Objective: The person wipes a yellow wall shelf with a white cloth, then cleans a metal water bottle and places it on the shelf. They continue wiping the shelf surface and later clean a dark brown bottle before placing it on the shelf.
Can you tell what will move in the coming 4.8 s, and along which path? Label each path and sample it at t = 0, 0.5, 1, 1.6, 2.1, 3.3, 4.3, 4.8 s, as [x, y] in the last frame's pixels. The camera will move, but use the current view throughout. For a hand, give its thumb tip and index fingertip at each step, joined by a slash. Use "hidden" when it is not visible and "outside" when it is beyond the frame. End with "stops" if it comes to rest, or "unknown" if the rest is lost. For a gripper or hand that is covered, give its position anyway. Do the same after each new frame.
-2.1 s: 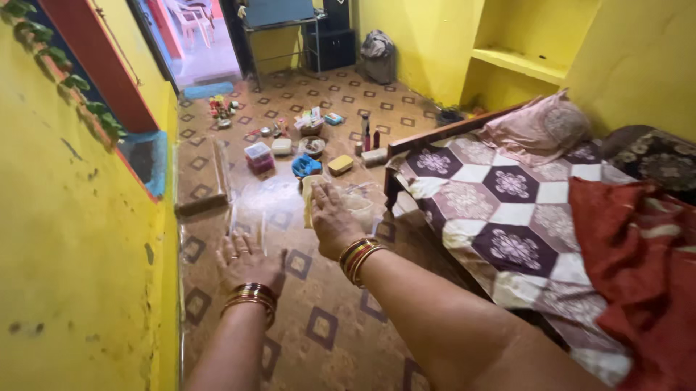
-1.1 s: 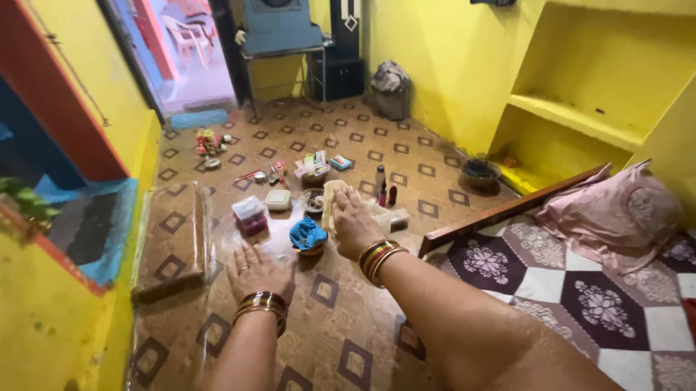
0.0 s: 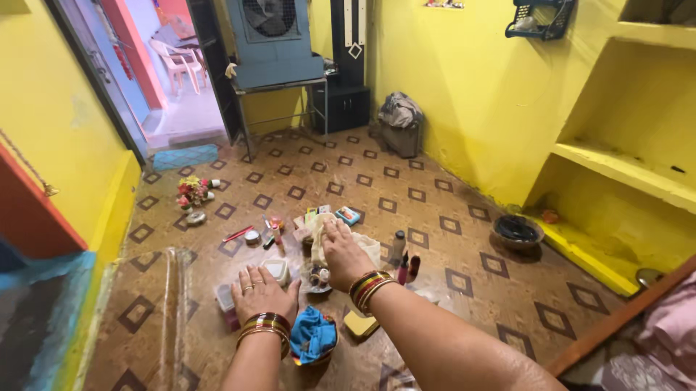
white cloth: [328, 234] [342, 193] [353, 179] [405, 159] [470, 143] [534, 112] [516, 119] [502, 130]
left hand: [297, 280]/[256, 265] [308, 230]/[276, 217] [323, 205]/[297, 191] [382, 183]/[361, 169] [442, 163]/[423, 149] [507, 131]/[488, 123] [499, 135]/[479, 134] [491, 148]/[471, 150]
right hand: [335, 269]/[325, 232] [347, 220]/[342, 192] [355, 205]/[352, 178] [406, 182]/[403, 161] [472, 161]/[469, 144] [539, 124]/[536, 112] [523, 126]/[516, 121] [511, 134]/[502, 132]

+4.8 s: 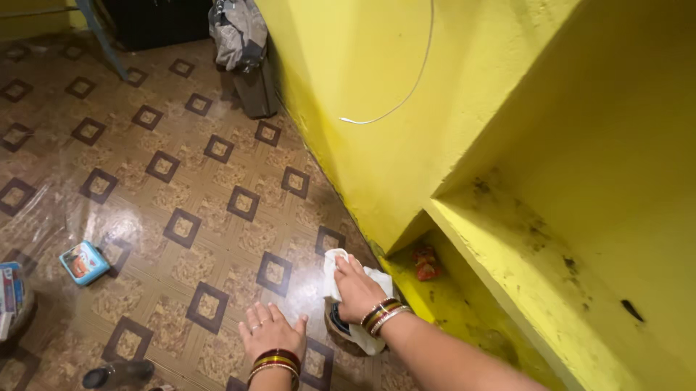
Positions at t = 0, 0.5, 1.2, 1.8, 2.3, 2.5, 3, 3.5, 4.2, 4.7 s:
white cloth: [337, 276] [315, 266] [324, 295] [359, 288] [425, 295] [428, 295] [417, 294] [382, 274] [287, 295] [310, 324]
orange snack packet: [425, 263] [425, 263] [425, 263] [425, 263] [440, 261] [446, 263] [440, 266] [408, 239] [267, 272] [276, 271]
left hand: [303, 316]/[266, 303] [303, 302]/[281, 300] [315, 308]/[319, 310] [347, 292]/[362, 301] [392, 288]/[394, 289] [402, 288]/[402, 289] [413, 292]/[417, 293] [381, 286]/[382, 279] [264, 306]/[287, 291] [279, 325]/[296, 321]
right hand: [347, 302]/[338, 276] [322, 292]/[318, 265] [329, 318]/[327, 293] [368, 298]/[364, 283] [424, 285]/[428, 275] [424, 287]/[426, 278] [421, 288]/[416, 287] [386, 281]/[392, 265] [287, 311]/[283, 295] [326, 325]/[314, 323]

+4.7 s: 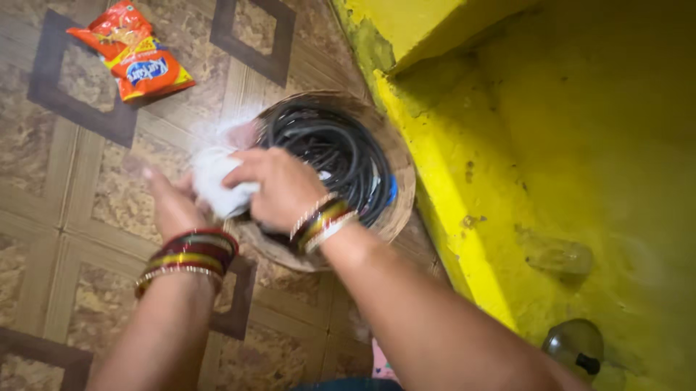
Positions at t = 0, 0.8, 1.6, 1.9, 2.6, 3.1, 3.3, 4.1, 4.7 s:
white cloth: [221, 180] [306, 126] [477, 84] [487, 65] [323, 178] [297, 236] [305, 237] [132, 208] outside
wicker basket of black cables: [326, 174] [346, 180] [481, 133] [489, 130] stops
left hand: [144, 167]/[199, 162] [288, 246]/[285, 224] [433, 177]/[416, 141] [408, 176]/[400, 167] [290, 183]/[328, 172] [283, 227]/[307, 222] [302, 249]/[318, 244] outside outside
right hand: [264, 185]/[231, 177] [336, 164]/[316, 143] [493, 136]/[480, 98] [489, 136]/[483, 93] [342, 238]/[323, 195] [322, 294]/[303, 253] [296, 282]/[304, 244] [185, 214]/[143, 180] outside

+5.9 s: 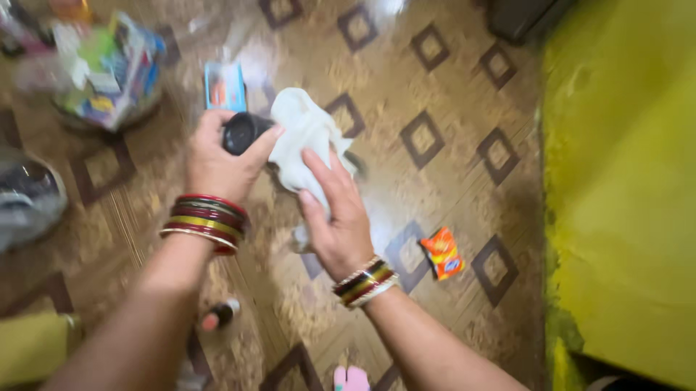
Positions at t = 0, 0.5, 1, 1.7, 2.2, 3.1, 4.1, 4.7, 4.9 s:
white cloth: [304, 139] outside hidden hidden hidden hidden hidden hidden hidden
grey water bottle with black cap: [266, 141] [352, 33] [443, 93] [677, 36] outside hidden hidden outside outside
left hand: [278, 131]/[246, 123] outside unknown
right hand: [309, 193]/[313, 153] outside unknown

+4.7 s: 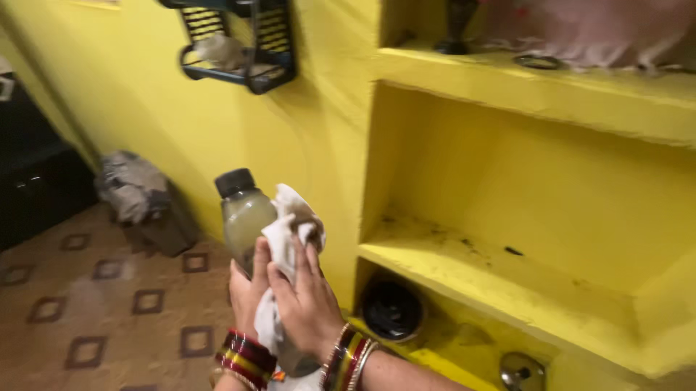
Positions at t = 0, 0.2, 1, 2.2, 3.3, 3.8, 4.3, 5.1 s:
white cloth: [289, 234] [354, 256] [481, 260] [586, 300] [636, 305] [448, 264] [536, 254] [389, 227]
grey water bottle with black cap: [259, 255] [332, 259] [442, 258] [525, 230] [462, 244] [420, 247] [389, 251] [376, 285]
small black hair clip: [513, 251] [513, 251] [513, 251] [513, 251] [513, 251] [513, 251] [512, 246] [368, 343]
left hand: [265, 246]/[263, 245] [339, 251]/[322, 240] [466, 270]/[434, 242] [542, 251]/[511, 218] [487, 258]/[452, 237] [444, 258]/[412, 241] [410, 258]/[375, 245] [387, 302]/[355, 281]
right hand: [271, 265]/[291, 226] [356, 244]/[331, 274] [493, 266]/[485, 257] [587, 312]/[588, 294] [602, 308]/[633, 298] [462, 280]/[455, 260] [505, 251]/[527, 247] [399, 246]/[392, 233]

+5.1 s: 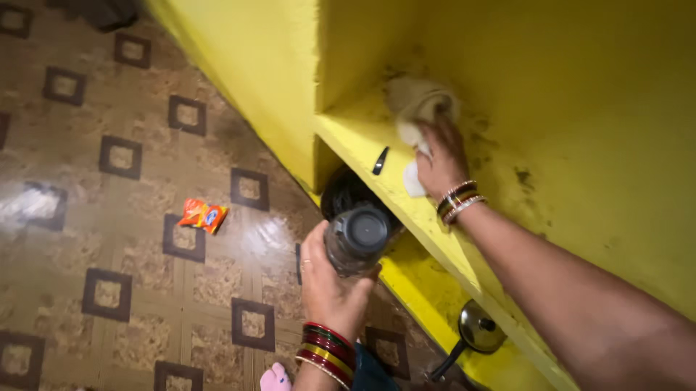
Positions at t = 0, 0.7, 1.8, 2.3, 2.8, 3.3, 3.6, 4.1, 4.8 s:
white cloth: [419, 111] [400, 58] [393, 76] [349, 121] [454, 105] [568, 194] [672, 285] [650, 304] [550, 205]
grey water bottle with black cap: [357, 239] [291, 224] [235, 178] [262, 186] [315, 189] [387, 235] [427, 260] [415, 253] [286, 222]
left hand: [367, 274]/[320, 221] [305, 249]/[250, 211] [267, 205]/[210, 175] [292, 210]/[237, 182] [338, 223]/[293, 180] [400, 273]/[371, 220] [439, 299]/[412, 242] [431, 294]/[397, 241] [305, 257]/[267, 210]
right hand: [421, 149]/[418, 123] [387, 94]/[374, 68] [393, 106]/[385, 82] [389, 144]/[364, 123] [447, 142]/[453, 109] [550, 226]/[563, 202] [652, 309]/[663, 288] [609, 323]/[638, 299] [510, 207]/[535, 195]

